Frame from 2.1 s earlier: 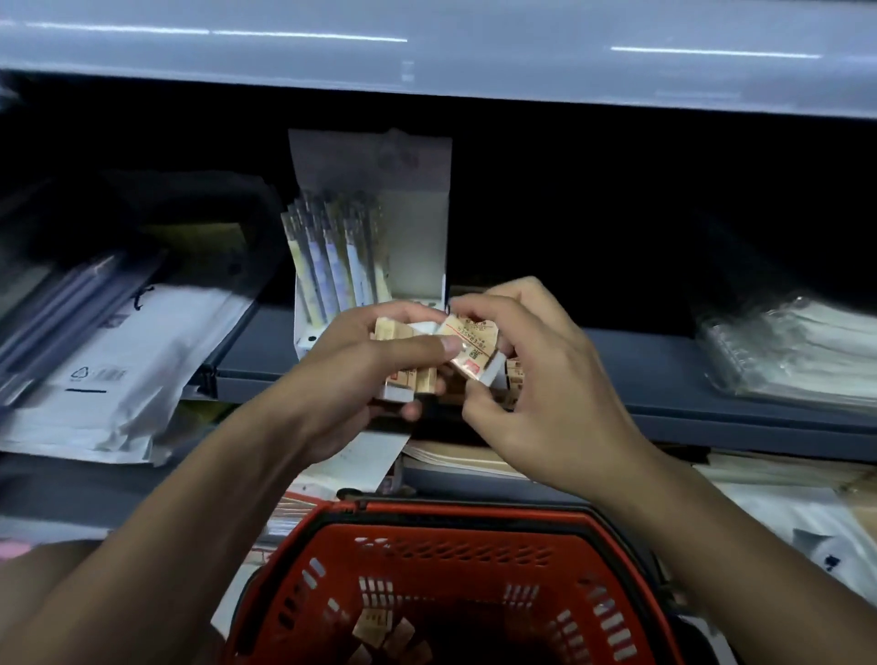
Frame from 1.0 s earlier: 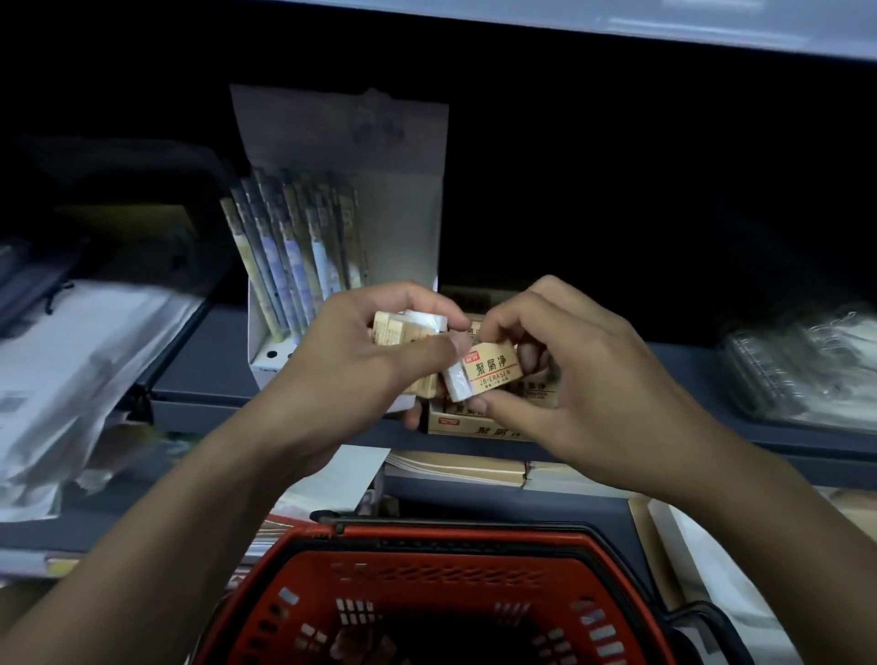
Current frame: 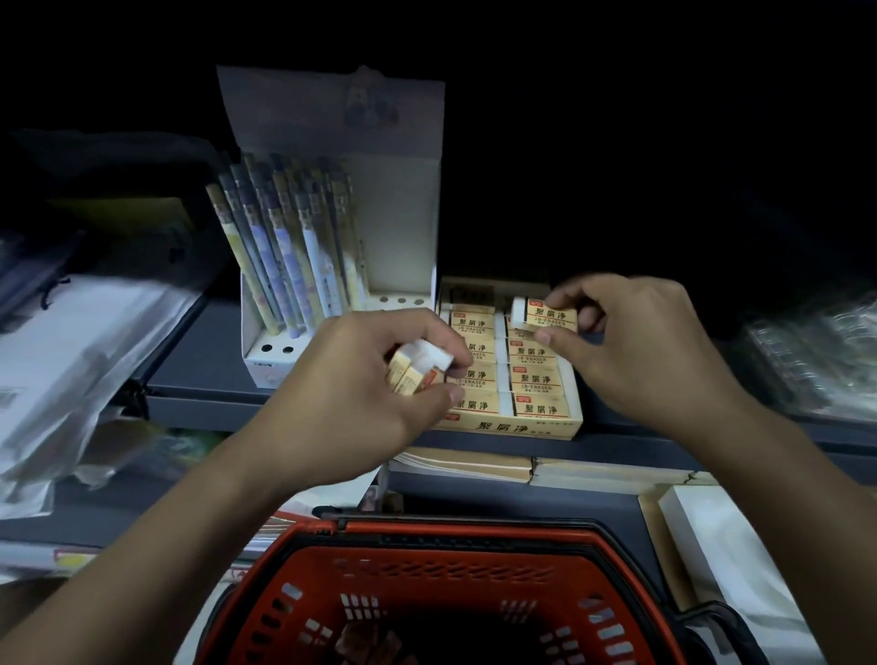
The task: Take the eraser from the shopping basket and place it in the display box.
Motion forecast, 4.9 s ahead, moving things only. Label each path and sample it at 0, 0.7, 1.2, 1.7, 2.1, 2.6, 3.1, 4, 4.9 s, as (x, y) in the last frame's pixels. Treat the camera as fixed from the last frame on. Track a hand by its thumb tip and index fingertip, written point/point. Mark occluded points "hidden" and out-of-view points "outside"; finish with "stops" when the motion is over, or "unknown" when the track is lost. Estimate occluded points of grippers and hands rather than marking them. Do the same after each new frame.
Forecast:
eraser in tan sleeve: (544, 315) (524, 300) (519, 299) (519, 299) hidden hidden hidden hidden hidden
eraser in tan sleeve: hidden hidden hidden hidden (417, 381) (447, 412) (447, 378) (489, 350) (460, 324)
bunch of tan-sleeved erasers: (418, 367) (430, 397) (431, 398) (409, 366) (396, 382) (396, 393) (392, 380) (409, 405) (410, 414)
left hand: (461, 389)/(462, 375) (464, 409)/(477, 391) (463, 412)/(474, 391) (451, 381)/(463, 367) (439, 381)/(463, 314) (449, 391)/(467, 348) (450, 370)/(450, 355) (464, 410)/(459, 401) (453, 409)/(454, 406)
right hand: (541, 329)/(549, 294) (538, 301)/(531, 291) (531, 314)/(513, 312) (544, 314)/(530, 305) (479, 393)/(469, 352) (470, 445)/(452, 329) (454, 416)/(464, 343) (511, 368)/(511, 353) (486, 325)/(488, 331)

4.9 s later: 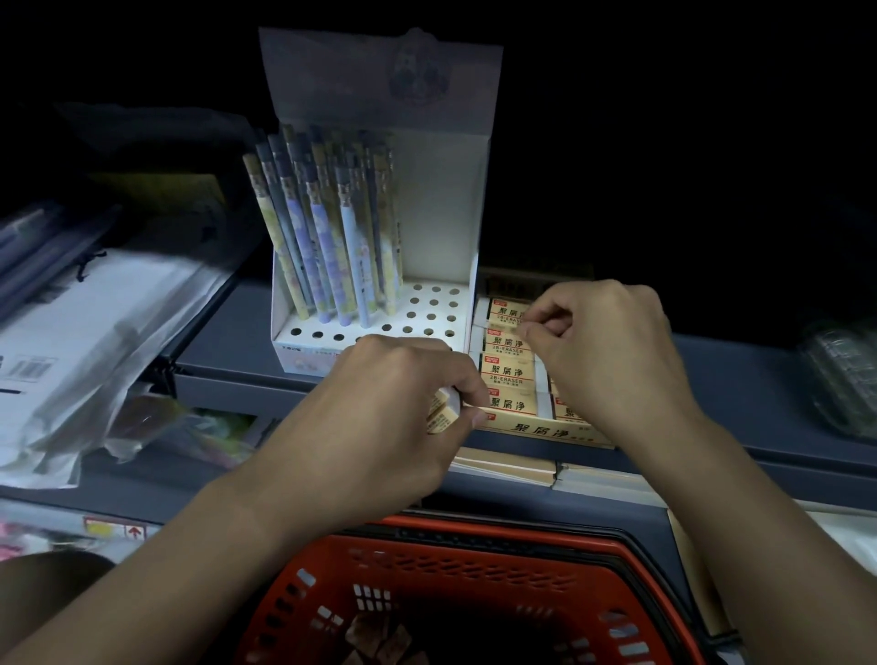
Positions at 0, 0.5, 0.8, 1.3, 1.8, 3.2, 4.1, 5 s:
eraser in tan sleeve: hidden hidden hidden (435, 386) (479, 401) (535, 355) (571, 326) (569, 318)
bunch of tan-sleeved erasers: (443, 410) (445, 411) (442, 410) (418, 352) hidden (429, 353) (467, 413) (468, 413)
left hand: (489, 407)/(490, 404) (488, 408)/(491, 409) (488, 407)/(488, 405) (493, 322)/(484, 374) (479, 298)/(518, 349) (497, 330)/(490, 370) (507, 411)/(530, 405) (506, 412)/(527, 408)
right hand: (524, 319)/(526, 326) (536, 313)/(526, 319) (535, 316)/(523, 314) (502, 400)/(497, 395) (440, 472)/(490, 326) (555, 387)/(558, 361) (593, 331)/(584, 326) (584, 327)/(563, 317)

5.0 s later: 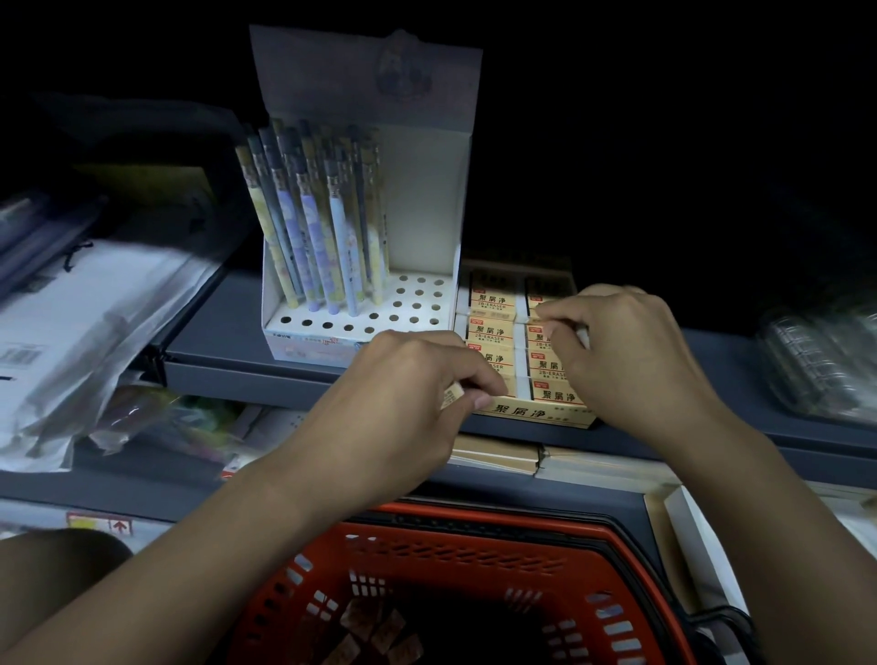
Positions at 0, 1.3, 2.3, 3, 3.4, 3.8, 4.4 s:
eraser in tan sleeve: hidden (427, 365) (497, 337) (493, 326) (514, 327) (485, 325) (485, 324)
left hand: (487, 393)/(506, 389) (434, 263)/(468, 328) (472, 372)/(476, 315) (464, 356)/(465, 303) (454, 380)/(460, 367) (457, 398)/(467, 382) (461, 389)/(468, 388)
right hand: (560, 315)/(542, 307) (438, 392)/(441, 346) (516, 334)/(522, 307) (515, 355)/(516, 332) (531, 333)/(528, 327) (497, 326)/(497, 309) (505, 318)/(496, 324)

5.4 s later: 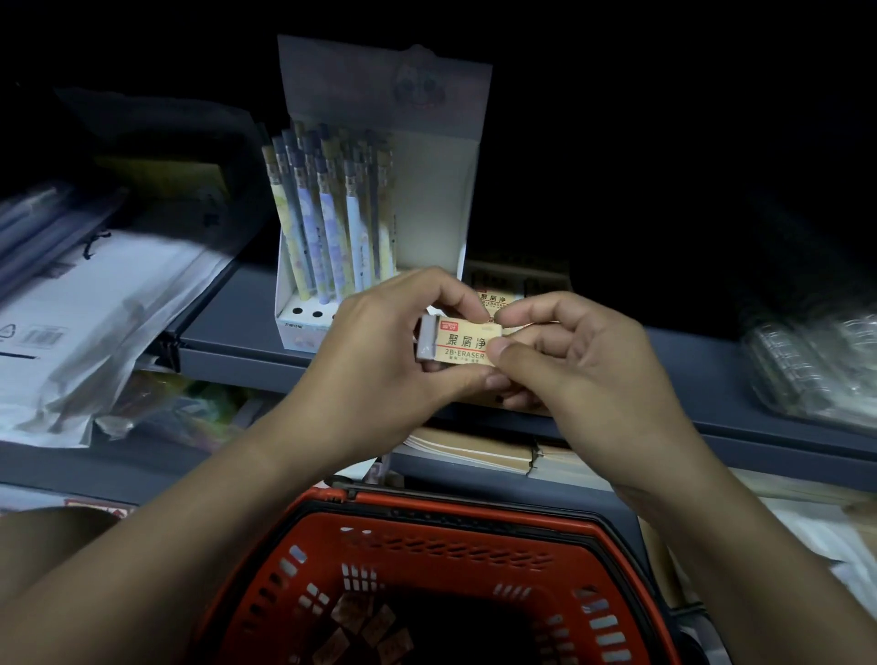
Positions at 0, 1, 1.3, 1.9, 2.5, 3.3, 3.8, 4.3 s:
eraser in tan sleeve: (460, 341) (511, 332) (519, 334) (559, 334) (549, 332) stops
left hand: (500, 374)/(479, 323) (495, 355)/(496, 306) (491, 354)/(496, 282) (494, 394)/(502, 381) (490, 389)/(500, 379) (488, 388)/(498, 378) (468, 384)/(479, 378) (429, 506)/(428, 503)
right hand: (495, 344)/(499, 325) (521, 360)/(521, 341) (529, 355)/(526, 340) (576, 343)/(562, 329) (560, 341)/(554, 341) (555, 331)/(549, 335) (558, 343)/(557, 352) (449, 538)/(476, 554)

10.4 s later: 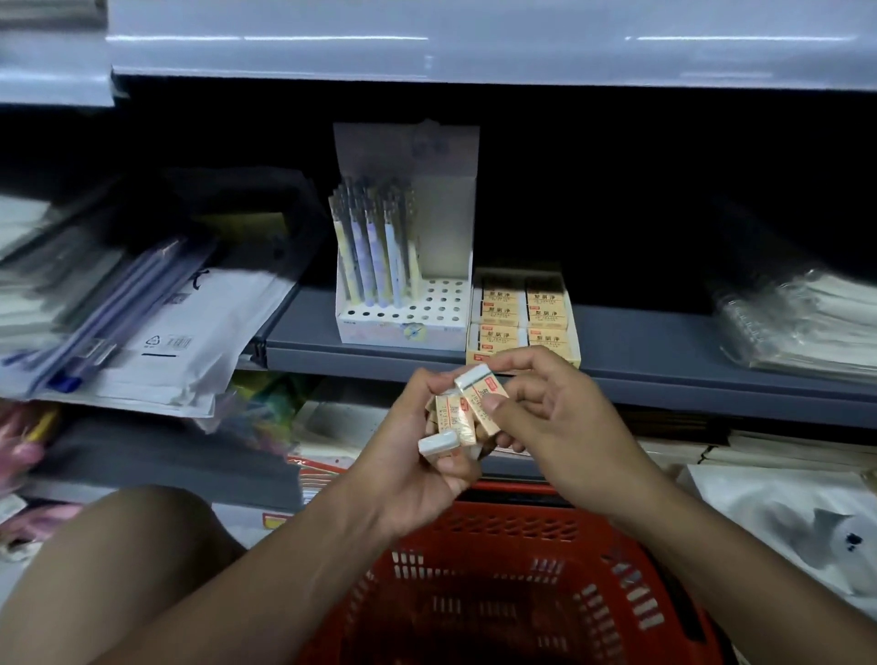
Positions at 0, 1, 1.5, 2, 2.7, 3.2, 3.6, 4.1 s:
eraser in tan sleeve: (485, 398) (500, 331) (526, 311) (499, 327) (495, 328) (493, 323) (493, 323) hidden
eraser in tan sleeve: (440, 444) (440, 416) (435, 421) (437, 425) (438, 425) (434, 412) (440, 405) (494, 344)
bunch of tan-sleeved erasers: (455, 415) (448, 363) (431, 346) (436, 353) (434, 352) (419, 343) stops
left hand: (464, 370)/(490, 380) (484, 351)/(490, 339) (460, 352)/(462, 344) (455, 363)/(465, 345) (460, 360)/(466, 347) (453, 341)/(450, 338) (459, 334)/(454, 337) (458, 347)/(454, 338)
right hand: (488, 398)/(485, 369) (498, 355)/(489, 303) (526, 327)/(531, 315) (518, 331)/(504, 319) (518, 326)/(506, 326) (475, 383)/(465, 367) (442, 402)/(436, 387) (504, 334)/(487, 300)

